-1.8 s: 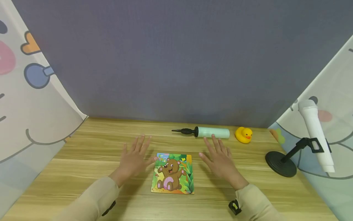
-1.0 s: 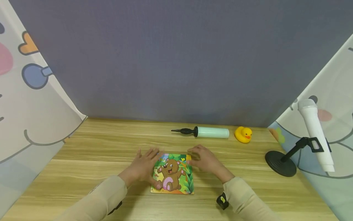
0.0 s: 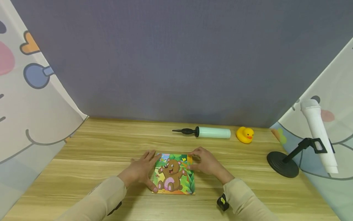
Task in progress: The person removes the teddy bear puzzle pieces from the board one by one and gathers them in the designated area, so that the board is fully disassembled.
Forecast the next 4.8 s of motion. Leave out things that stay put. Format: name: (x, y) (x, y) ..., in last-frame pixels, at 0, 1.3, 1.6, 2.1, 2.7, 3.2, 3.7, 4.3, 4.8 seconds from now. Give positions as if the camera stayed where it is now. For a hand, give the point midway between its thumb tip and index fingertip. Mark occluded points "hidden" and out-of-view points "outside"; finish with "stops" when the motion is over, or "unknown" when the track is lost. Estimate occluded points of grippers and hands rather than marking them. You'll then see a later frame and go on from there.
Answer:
puzzle corner piece with yellow bird: (186, 160) (186, 160) (186, 160) (187, 160) (187, 160) (187, 160) (197, 159) (209, 161) (206, 162)
right hand: (187, 165) (186, 166) (186, 167) (187, 167) (187, 165) (187, 164) (200, 162) (212, 165) (209, 166)

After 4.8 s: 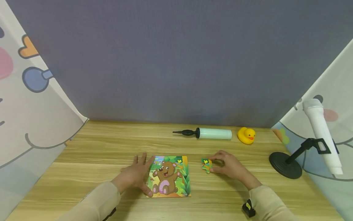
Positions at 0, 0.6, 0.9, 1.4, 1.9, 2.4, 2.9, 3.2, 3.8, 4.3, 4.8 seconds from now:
puzzle piece with bear paw and leaves: (182, 175) (182, 175) (182, 175) (182, 175) (182, 175) (179, 176) (180, 175) (179, 175) (180, 175) (183, 172) (201, 165)
right hand: (210, 168) (203, 167) (203, 166) (196, 169) (182, 176) (181, 181) (181, 180) (182, 181) (182, 180) (186, 176) (204, 168)

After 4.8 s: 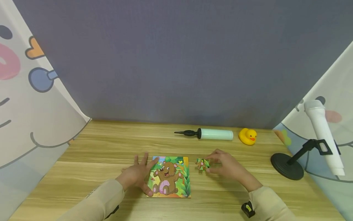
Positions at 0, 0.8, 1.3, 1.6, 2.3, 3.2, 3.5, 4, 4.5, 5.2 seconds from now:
puzzle piece with bear paw and leaves: (202, 164) (218, 163) (219, 164) (219, 164) hidden (219, 164) stops
right hand: (206, 168) (223, 168) (223, 169) (223, 169) (203, 175) (182, 193) (182, 194) (183, 194) (184, 194) (184, 190)

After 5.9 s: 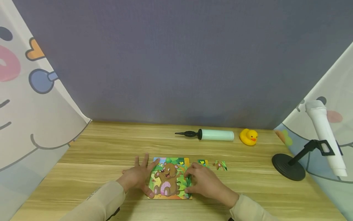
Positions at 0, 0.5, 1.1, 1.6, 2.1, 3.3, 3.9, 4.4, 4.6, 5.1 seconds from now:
puzzle corner piece with green leaves: (184, 185) (197, 176) (221, 166) (234, 164) (237, 166) stops
right hand: (184, 190) (199, 182) (222, 172) (237, 170) (241, 172) (220, 165) (196, 166) (179, 170) (176, 171) (175, 174)

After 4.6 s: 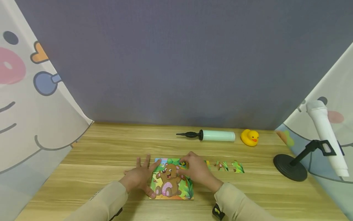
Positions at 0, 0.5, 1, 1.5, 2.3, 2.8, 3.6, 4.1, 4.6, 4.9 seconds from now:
puzzle piece with bear head and treetops: (173, 165) (173, 165) (173, 164) (174, 163) (178, 162) (188, 163) (208, 182) stops
right hand: (177, 171) (176, 174) (178, 172) (176, 167) (178, 165) (192, 166) (209, 186) (209, 188) (195, 179) (181, 178)

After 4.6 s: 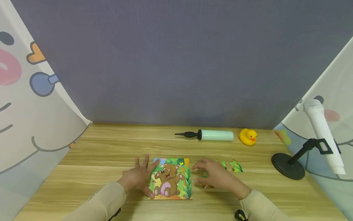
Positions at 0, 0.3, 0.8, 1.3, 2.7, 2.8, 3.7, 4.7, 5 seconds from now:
puzzle piece with bear mouth and chest: (170, 179) (170, 179) (170, 179) (170, 178) (188, 175) (194, 176) (226, 181) stops
right hand: (193, 179) (180, 178) (173, 182) (172, 182) (191, 179) (195, 180) (229, 187) (226, 185) (214, 183)

